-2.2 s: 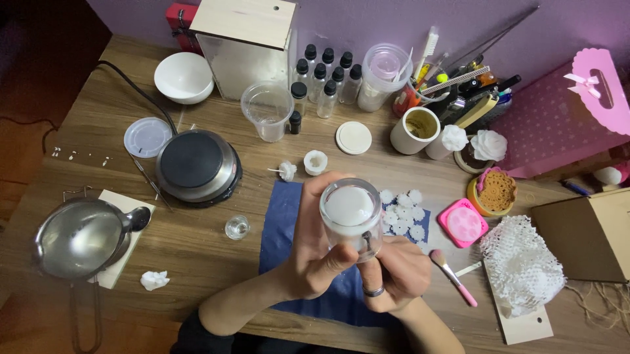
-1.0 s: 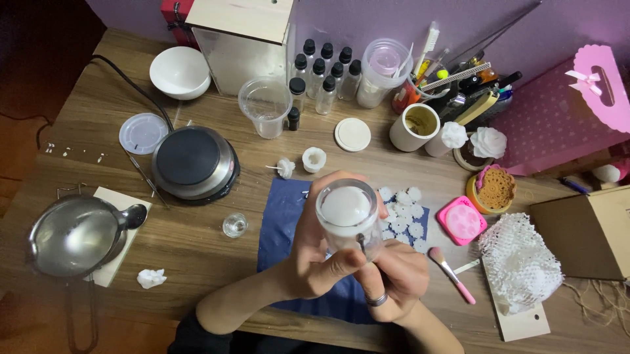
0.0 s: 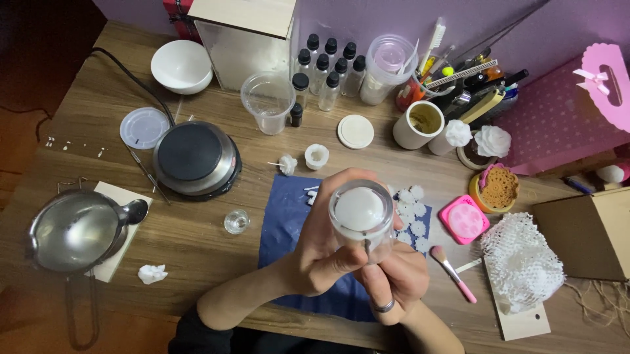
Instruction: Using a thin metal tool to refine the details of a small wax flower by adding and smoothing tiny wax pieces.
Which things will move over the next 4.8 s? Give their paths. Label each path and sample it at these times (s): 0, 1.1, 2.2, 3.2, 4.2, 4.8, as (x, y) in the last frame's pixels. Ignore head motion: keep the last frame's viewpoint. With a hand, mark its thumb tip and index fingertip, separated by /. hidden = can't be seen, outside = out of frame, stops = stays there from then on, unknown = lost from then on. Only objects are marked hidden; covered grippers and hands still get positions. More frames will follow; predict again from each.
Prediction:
thin metal sculpting tool: (369, 255) (358, 247) (361, 248) (365, 252) (363, 256) (366, 261)
left hand: (359, 259)/(372, 178) (339, 225)/(377, 160) (337, 243)/(358, 176) (357, 258)/(356, 180) (356, 262)/(374, 182) (359, 262)/(386, 184)
right hand: (368, 265)/(369, 280) (359, 258)/(341, 257) (362, 258)/(354, 269) (365, 261)/(360, 268) (367, 268)/(368, 278) (367, 270)/(363, 274)

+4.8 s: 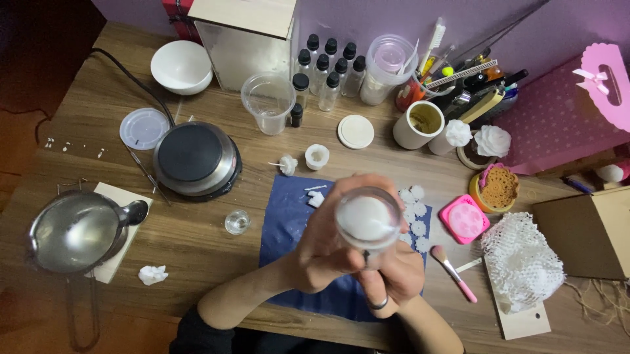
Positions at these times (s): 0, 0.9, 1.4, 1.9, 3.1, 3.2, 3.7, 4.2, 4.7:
clear shot glass: (367, 224) (353, 220) (359, 213) (345, 209) (358, 176) (354, 174) (365, 186) (367, 190) (366, 193)
white wax candle cylinder: (366, 220) (350, 214) (356, 207) (344, 205) (359, 171) (356, 171) (364, 181) stops
thin metal sculpting tool: (366, 262) (358, 253) (354, 248) hidden (353, 219) (354, 220) (372, 233) (375, 235) (375, 238)
left hand: (359, 263)/(386, 184) (333, 254)/(371, 190) (337, 235)/(368, 164) (338, 240)/(367, 187) (336, 186)/(367, 141) (333, 182)/(366, 142) (340, 196)/(378, 156) (344, 197)/(383, 163) (342, 200)/(381, 165)
right hand: (368, 271)/(363, 274) (356, 265)/(352, 267) (359, 252)/(369, 268) (347, 258)/(334, 254) (356, 229)/(351, 236) (356, 232)/(360, 249) (371, 241)/(348, 248) (376, 247)/(349, 251) (374, 254)/(349, 255)

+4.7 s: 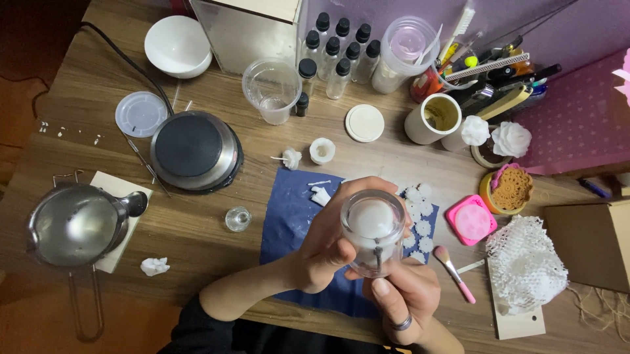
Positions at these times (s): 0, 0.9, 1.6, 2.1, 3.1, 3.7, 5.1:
clear shot glass: (373, 231) (374, 236) (351, 227) (364, 246) (344, 234) (340, 245) (351, 242)
white wax candle cylinder: (373, 222) (374, 229) (351, 221) (364, 239) (345, 228) (339, 238) (351, 234)
thin metal sculpting tool: (379, 265) (373, 272) (366, 265) (376, 277) (362, 270) (355, 274) (361, 270)
left hand: (347, 249)/(391, 192) (345, 258)/(393, 197) (314, 229)/(375, 185) (328, 257)/(389, 210) (308, 232)/(368, 192) (318, 275)/(377, 219) (316, 254)/(379, 218)
right hand: (378, 286)/(351, 278) (375, 285)/(370, 290) (366, 278)/(347, 270) (377, 294)/(348, 285) (362, 288)/(339, 280) (360, 292)/(332, 286) (366, 287)/(338, 283)

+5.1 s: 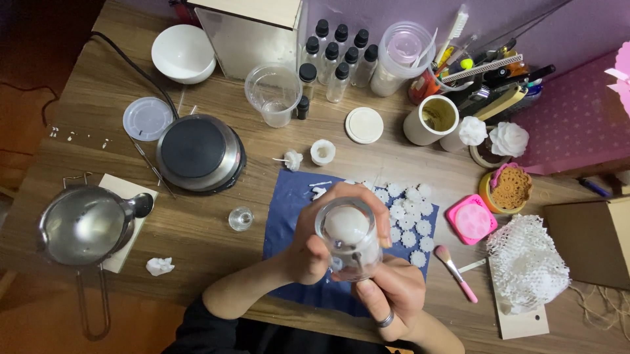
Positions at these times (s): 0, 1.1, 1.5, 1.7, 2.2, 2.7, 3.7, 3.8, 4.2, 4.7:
clear shot glass: (348, 237) (342, 243) (331, 233) (328, 235) (333, 235) (335, 229) (326, 237) (324, 240) (318, 240) (338, 240)
white wax candle cylinder: (348, 229) (341, 234) (331, 226) (329, 229) (332, 229) (334, 221) (326, 232) (324, 236) (316, 233) (340, 237)
thin metal sculpting tool: (360, 267) (367, 268) (353, 262) (347, 267) (352, 261) (351, 259) (354, 260) (353, 264) (344, 268) (359, 264)
left hand: (315, 247)/(376, 215) (314, 259)/(367, 217) (308, 270)/(353, 213) (301, 270)/(344, 202) (298, 246)/(359, 214) (320, 254)/(350, 201) (327, 263)/(350, 208) (325, 268)/(350, 219) (317, 256)/(341, 220) (306, 260)/(367, 221)
right hand: (364, 284)/(338, 281) (369, 284)/(341, 289) (359, 281)/(331, 279) (351, 278)/(342, 275) (358, 277)/(332, 279) (353, 271)/(346, 279) (353, 270)/(346, 271) (354, 276)/(347, 278) (349, 281)/(330, 280) (359, 276)/(345, 269)

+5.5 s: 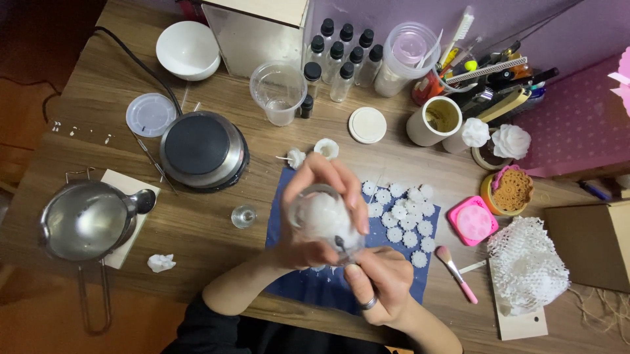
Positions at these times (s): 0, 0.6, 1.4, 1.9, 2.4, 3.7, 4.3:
clear shot glass: (325, 223) (330, 228) (323, 235) (323, 225) (335, 226) (317, 191) (320, 175)
white wax candle cylinder: (327, 219) (330, 223) (326, 230) (328, 222) (338, 224) (331, 206) (332, 192)
thin metal sculpting tool: (346, 255) (345, 253) (347, 259) (342, 255) (353, 251) (340, 232) (387, 192)
left hand: (333, 259)/(336, 194) (329, 250)/(348, 201) (319, 252)/(335, 210) (311, 230)/(325, 187) (294, 240)/(340, 176) (262, 159)/(307, 145) (299, 134)/(317, 141)
right hand: (352, 268)/(342, 266) (353, 269)/(341, 269) (353, 272)/(338, 270) (351, 268)/(347, 276) (357, 264)/(347, 247) (342, 243)/(340, 242) (368, 198)/(356, 182)

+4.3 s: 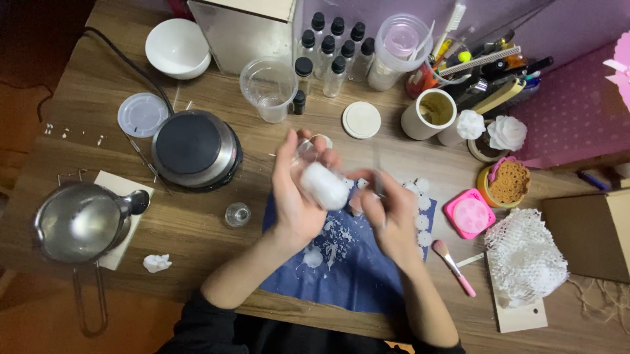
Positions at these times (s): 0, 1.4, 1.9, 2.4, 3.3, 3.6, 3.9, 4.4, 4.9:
clear shot glass: (311, 170) (275, 184) (268, 180) stops
white wax candle cylinder: (324, 187) (377, 176) (365, 175) (346, 190) (285, 232) (279, 236) (282, 241) (292, 228) (296, 221)
thin metal sculpting tool: (379, 185) (418, 180) (407, 175) (385, 175) (360, 261) (355, 258) (364, 263) (379, 271) hidden
small white wax figure: hidden (315, 187) (315, 187) (315, 187) (315, 187) (315, 187) (311, 186) (327, 216) (336, 236)
left hand: (289, 129)/(308, 136) (259, 167)/(287, 170) (249, 169)/(291, 171) (270, 204)/(301, 199) (303, 246)/(292, 217) (296, 244)/(288, 226) (310, 245)/(298, 234) (310, 230)/(307, 217) (310, 226)/(315, 208)
right hand: (359, 192)/(349, 176) (387, 182)/(393, 148) (370, 182)/(376, 150) (344, 199)/(355, 165) (374, 273)/(381, 267) (359, 259)/(367, 249) (307, 198)/(320, 186) (323, 228)/(327, 207) (336, 246)/(341, 233)

